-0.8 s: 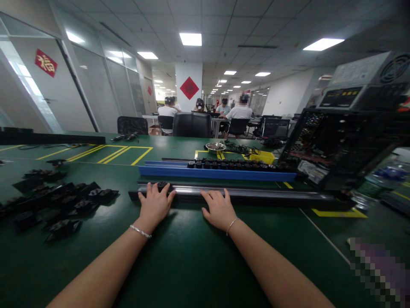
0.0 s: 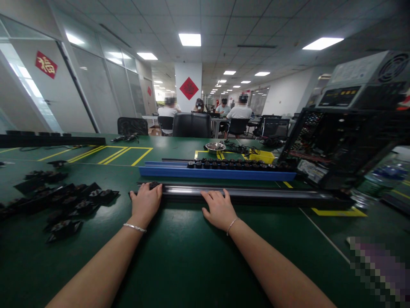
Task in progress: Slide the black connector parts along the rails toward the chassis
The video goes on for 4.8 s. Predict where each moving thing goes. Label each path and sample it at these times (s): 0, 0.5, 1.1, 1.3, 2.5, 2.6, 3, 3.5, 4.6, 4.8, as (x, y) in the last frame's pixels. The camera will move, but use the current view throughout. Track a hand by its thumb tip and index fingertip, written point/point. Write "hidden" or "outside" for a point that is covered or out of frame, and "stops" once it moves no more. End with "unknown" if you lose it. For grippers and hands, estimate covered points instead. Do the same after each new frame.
black connector part: (154, 186) (151, 185) (142, 185) (138, 184) hidden hidden (103, 188) (97, 187) hidden hidden
left hand: (160, 188)/(161, 186) (156, 189)/(158, 188) (149, 186)/(146, 191) (146, 185)/(144, 191) unknown
right hand: (203, 208)/(201, 193) (203, 209)/(201, 193) (203, 208)/(201, 192) (203, 208)/(201, 193) (204, 208)/(201, 192) (203, 208)/(201, 192) (203, 208)/(201, 192) (204, 208)/(201, 193) (330, 190)/(343, 186) (330, 194)/(344, 192)

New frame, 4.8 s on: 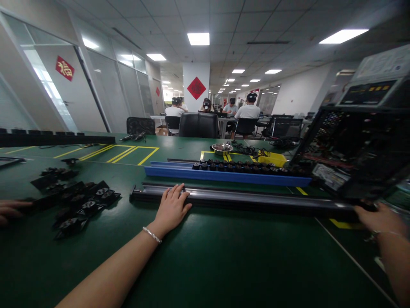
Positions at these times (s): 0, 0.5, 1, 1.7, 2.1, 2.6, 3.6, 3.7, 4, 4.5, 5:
black connector part: (368, 206) (363, 204) (355, 204) (343, 203) (341, 204) (336, 203) (319, 201) (317, 201) (313, 201) (305, 200) (299, 199)
right hand: (353, 205)/(369, 203) (348, 195)/(350, 197) (339, 201)/(348, 201) (328, 201)/(340, 202) (326, 201)/(337, 202) (322, 200)/(333, 202) (306, 199)/(316, 201) (304, 199)/(314, 201) (301, 198)/(310, 201) (294, 198)/(303, 199) (289, 198)/(297, 199)

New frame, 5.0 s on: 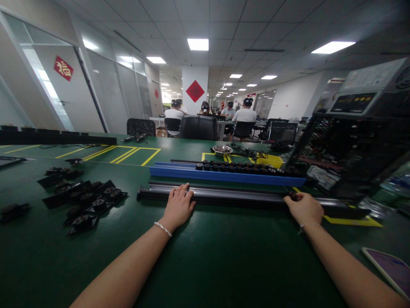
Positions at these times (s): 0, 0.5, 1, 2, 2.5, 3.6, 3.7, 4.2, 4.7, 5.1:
black connector part: (295, 197) (291, 196) (286, 196) (280, 195) (276, 195) (269, 195) (269, 195) (266, 195) stops
right hand: (286, 196)/(294, 197) (283, 196)/(290, 197) (278, 196)/(285, 197) (273, 194)/(280, 195) (269, 194)/(275, 195) (262, 195)/(267, 195) (262, 194)/(267, 195) (259, 194)/(264, 195) stops

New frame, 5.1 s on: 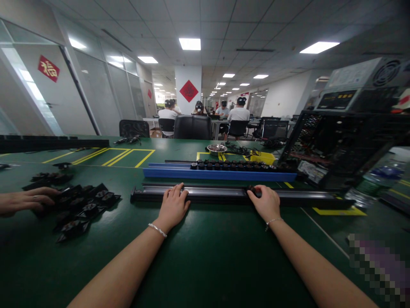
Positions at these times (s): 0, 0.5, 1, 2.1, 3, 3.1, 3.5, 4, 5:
black connector part: (256, 192) (254, 192) (250, 192) (235, 190) (226, 190) (224, 190) (219, 190) (213, 189) (198, 189)
left hand: (188, 201)/(188, 193) (188, 201)/(188, 193) (188, 201)/(188, 193) (188, 201)/(188, 193) (188, 201)/(189, 193) (188, 201)/(188, 193) (188, 201)/(188, 192) (188, 202)/(190, 189) (193, 204)/(204, 191)
right hand: (249, 191)/(254, 190) (248, 191)/(252, 192) (246, 192)/(249, 192) (240, 193)/(238, 194) (233, 192)/(229, 193) (232, 192)/(228, 192) (226, 194)/(223, 192) (220, 197)/(217, 192) (206, 203)/(204, 192)

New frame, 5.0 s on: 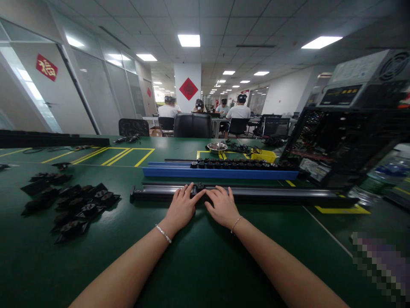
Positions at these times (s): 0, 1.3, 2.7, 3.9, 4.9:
black connector part: (198, 188) (192, 187) (172, 187) (164, 186) (158, 186)
left hand: (193, 203)/(204, 190) (191, 202)/(197, 189) (186, 196)/(178, 185) (180, 194)/(170, 183) (174, 191)/(164, 183)
right hand: (206, 202)/(204, 191) (218, 197)/(216, 194) (219, 198)/(222, 196) (221, 198)/(225, 197) (222, 198)/(226, 197)

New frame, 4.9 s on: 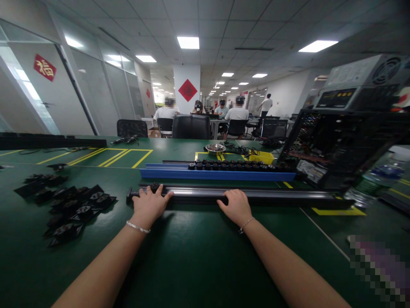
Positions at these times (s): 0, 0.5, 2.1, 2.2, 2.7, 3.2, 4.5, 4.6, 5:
black connector part: (155, 188) (149, 188) (116, 186) (109, 188) (124, 189) stops
long black rail: (242, 197) (242, 197) (242, 197) (240, 196) (235, 176) (226, 168) (212, 173) stops
blue rail with black connectors: (218, 174) (218, 174) (218, 174) (218, 174) (218, 174) (206, 182) (240, 216) (240, 216) (241, 213)
left hand: (171, 193)/(161, 185) (166, 191)/(155, 185) (133, 183)/(123, 185) (128, 181)/(115, 185) (158, 186)/(153, 192) (189, 174)/(186, 172) (194, 211)/(187, 211) (194, 211)/(188, 211) (198, 209)/(191, 207)
right hand: (219, 200)/(224, 199) (219, 200)/(224, 200) (239, 201)/(241, 202) (240, 201)/(241, 201) (241, 183)/(241, 182) (237, 174)/(238, 175) (211, 178)/(212, 177) (213, 179)/(213, 178) (218, 178)/(215, 178)

